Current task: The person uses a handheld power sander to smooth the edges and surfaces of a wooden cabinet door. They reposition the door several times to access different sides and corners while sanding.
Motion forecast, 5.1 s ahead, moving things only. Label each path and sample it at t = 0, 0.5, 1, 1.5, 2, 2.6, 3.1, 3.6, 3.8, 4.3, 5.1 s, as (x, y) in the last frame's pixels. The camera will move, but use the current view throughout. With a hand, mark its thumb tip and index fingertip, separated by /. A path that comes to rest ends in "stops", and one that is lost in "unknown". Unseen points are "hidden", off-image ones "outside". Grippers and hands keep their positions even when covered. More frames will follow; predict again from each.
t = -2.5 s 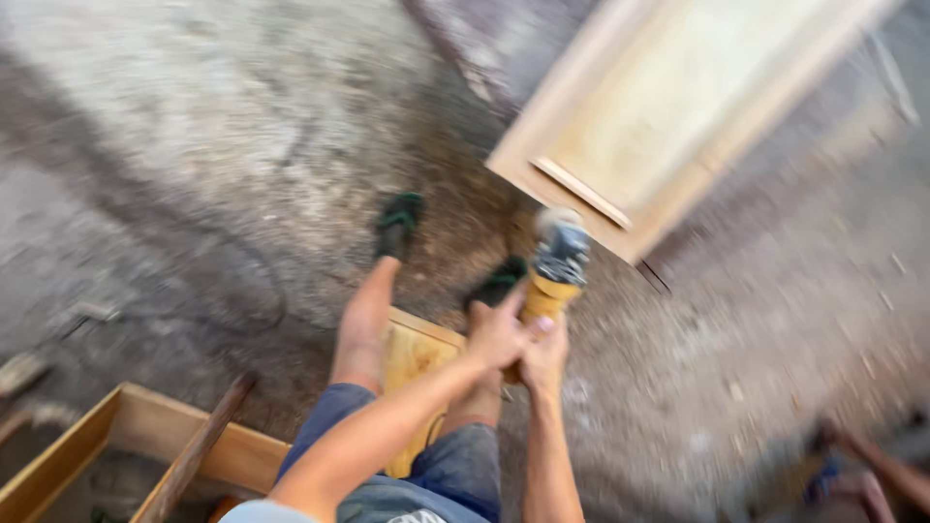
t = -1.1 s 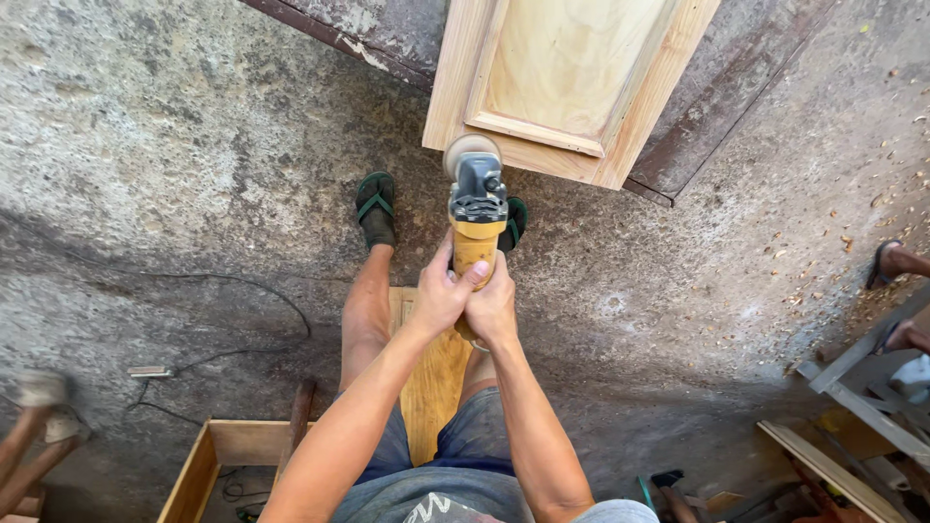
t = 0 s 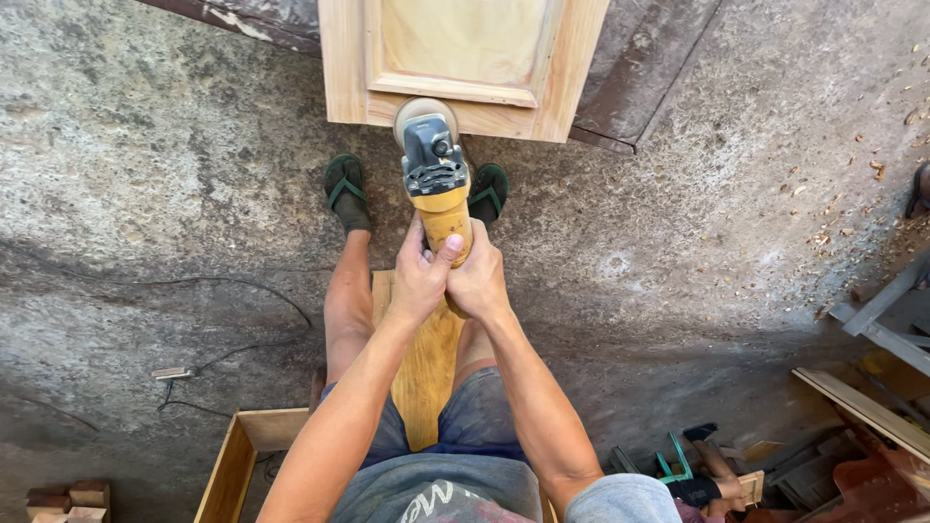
yellow handheld power sander: (440, 198) (515, 213) (514, 209) (553, 219) (547, 222) (539, 224) (516, 216) (424, 199) (422, 198) (616, 241) (603, 220)
pale wooden cabinet door: (462, 44) (462, 44) (462, 44) (462, 44) (462, 44) (462, 44) (462, 44) (462, 44) (462, 44) (462, 44) outside
left hand: (460, 237)/(442, 200) (529, 247)/(506, 208) (537, 245)/(515, 211) (566, 255)/(537, 211) (560, 257)/(526, 213) (545, 257)/(516, 214) (522, 252)/(496, 207) (442, 241)/(421, 197) (443, 239)/(431, 202) (598, 267)/(580, 222) (372, 121)/(359, 129)
right hand: (427, 253)/(453, 224) (488, 257)/(511, 239) (498, 259)/(518, 235) (523, 261)/(544, 239) (519, 261)/(537, 238) (511, 258)/(526, 236) (486, 255)/(505, 227) (409, 255)/(438, 220) (415, 253)/(442, 218) (575, 273)/(593, 249) (549, 258)/(566, 243)

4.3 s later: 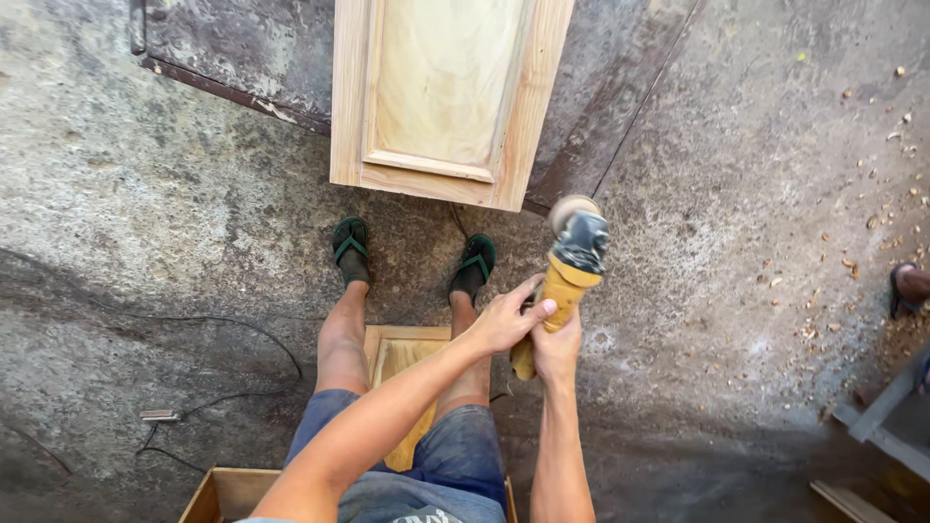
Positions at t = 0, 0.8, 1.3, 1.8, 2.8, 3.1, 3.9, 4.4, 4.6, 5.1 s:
yellow handheld power sander: (568, 280) (552, 258) (528, 249) (518, 249) (563, 312) (562, 342) (482, 312) (392, 239) (314, 193) (233, 158)
pale wooden cabinet door: (443, 76) outside (366, 1) outside outside outside (416, 103) (310, 110) (283, 84) (168, 42)
left hand: (549, 300)/(538, 264) (368, 176)/(357, 184) (242, 183)/(223, 178) (244, 136)/(219, 114) (233, 14)/outside (279, 42)/(255, 12) (310, 65)/(317, 45) (189, 59)/(200, 25) (222, 56)/(217, 25) (214, 48)/(208, 19)
right hand: (532, 308)/(549, 288) (506, 290)/(523, 279) (478, 279)/(495, 269) (468, 275)/(484, 270) (509, 327)/(527, 320) (498, 359)/(523, 346) (420, 350)/(459, 319) (334, 294)/(372, 265) (258, 259)/(310, 227) (191, 230)/(245, 203)

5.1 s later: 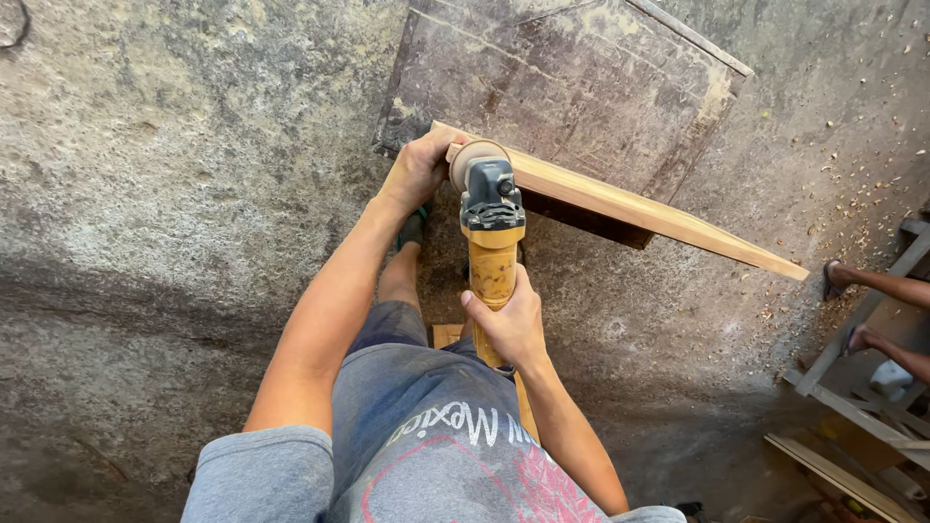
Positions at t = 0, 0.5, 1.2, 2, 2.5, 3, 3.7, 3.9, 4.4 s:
yellow handheld power sander: (493, 241) (503, 246) (509, 250) (570, 274) (578, 282) (541, 275) (551, 249) (557, 250) (597, 265)
pale wooden cabinet door: (603, 200) (610, 198) (611, 196) (614, 197) (621, 206) (618, 201) (626, 185) stops
left hand: (459, 157)/(469, 140) (450, 157)/(462, 137) (448, 160)/(462, 145) (441, 161)/(455, 145) (448, 169)/(459, 153) (464, 163)/(478, 152) (490, 158)/(497, 152) stops
right hand: (466, 295)/(491, 272) (471, 298)/(494, 275) (476, 296)/(499, 278) (535, 311)/(552, 295) (542, 324)/(563, 302) (513, 320)/(538, 294) (528, 288)/(553, 266) (535, 291)/(560, 268) (569, 297)/(591, 282)

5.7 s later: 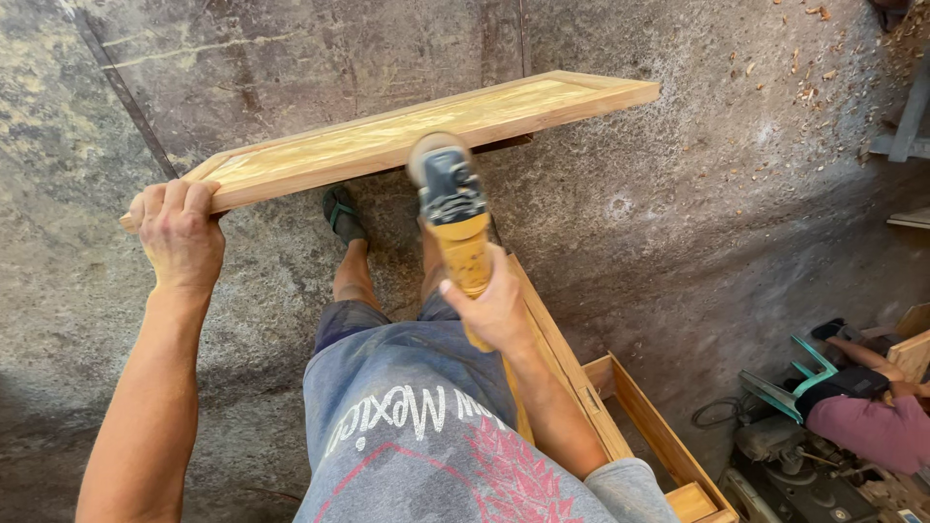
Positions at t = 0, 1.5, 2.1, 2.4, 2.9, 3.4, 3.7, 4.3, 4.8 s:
yellow handheld power sander: (461, 232) (420, 231) (411, 235) (497, 229) (492, 220) (480, 224) (560, 210) (581, 205) (586, 205)
pale wooden cabinet door: (400, 139) (323, 143) (339, 142) (338, 144) (345, 138) (346, 144) (343, 141) stops
left hand: (205, 204)/(210, 202) (295, 162)/(299, 157) (300, 167)/(302, 155) (303, 167)/(301, 154) (299, 170)/(295, 157) (299, 176)/(293, 164) (288, 173)/(287, 162) stops
right hand: (444, 283)/(474, 243) (402, 286)/(434, 246) (402, 289)/(434, 248) (468, 273)/(497, 248) (470, 268)/(499, 238) (471, 275)/(498, 238) (534, 251)/(563, 225) (556, 247)/(581, 225) (564, 247)/(588, 229)

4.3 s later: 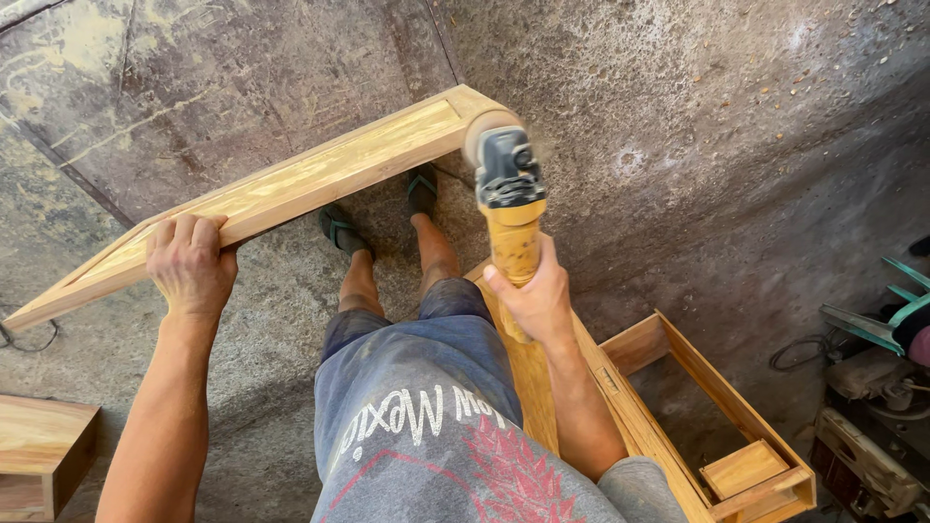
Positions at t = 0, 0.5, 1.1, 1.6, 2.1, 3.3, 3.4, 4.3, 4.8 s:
yellow handheld power sander: (513, 218) (522, 216) (521, 207) (555, 195) (373, 261) (162, 331) (178, 324) (398, 263) (327, 280)
pale wooden cabinet door: (283, 192) (283, 186) (278, 183) (276, 185) (274, 193) (185, 224) (202, 214) (260, 178) (249, 181)
left hand: (226, 237)/(221, 229) (225, 233)/(218, 230) (217, 236)/(214, 232) (227, 231)/(212, 229) (141, 271)/(120, 262) (108, 268)/(86, 257) (109, 264)/(89, 253) (108, 261)/(83, 253) (199, 239)/(179, 225)
right hand: (488, 270)/(520, 236) (499, 268)/(531, 238) (499, 262)/(529, 227) (523, 249)/(550, 220) (367, 325)/(387, 281) (171, 389)/(191, 332) (185, 384)/(207, 330) (371, 312)/(402, 286) (317, 337)/(344, 290)

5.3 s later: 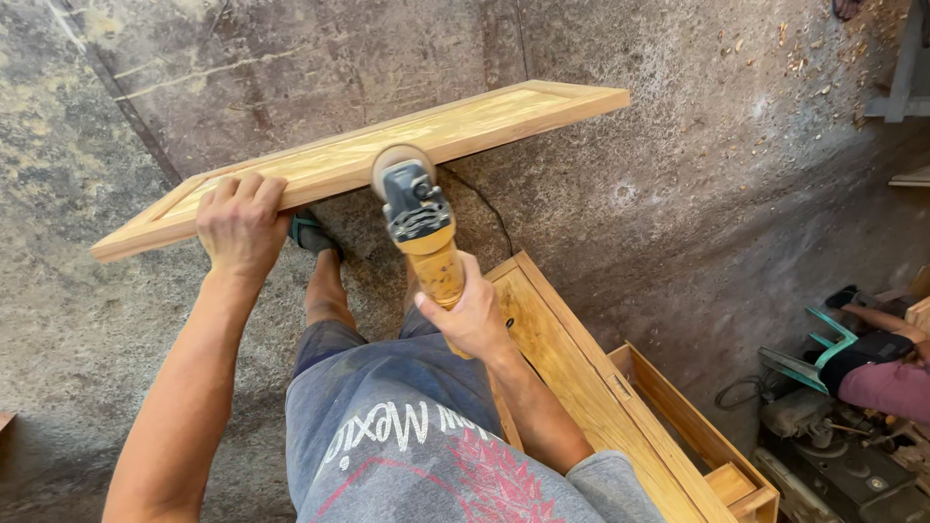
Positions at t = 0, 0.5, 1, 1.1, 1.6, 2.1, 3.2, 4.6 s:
yellow handheld power sander: (427, 245) (542, 211) (539, 205) (586, 191) (552, 234) (385, 292) (278, 314) (420, 262)
pale wooden cabinet door: (366, 157) (378, 156) (371, 159) (368, 155) (360, 157) (372, 151) (258, 182) (317, 167)
left hand: (278, 201)/(277, 192) (299, 202)/(283, 192) (277, 205)/(275, 196) (273, 204)/(272, 196) (249, 225)/(243, 199) (182, 234)/(174, 206) (150, 254)/(138, 229) (140, 257)/(140, 236)
right hand: (419, 298)/(444, 255) (513, 258)/(538, 236) (524, 256)/(546, 224) (561, 235)/(585, 209) (530, 284)/(545, 247) (383, 346)/(396, 296) (282, 363)/(291, 306) (408, 314)/(430, 278)

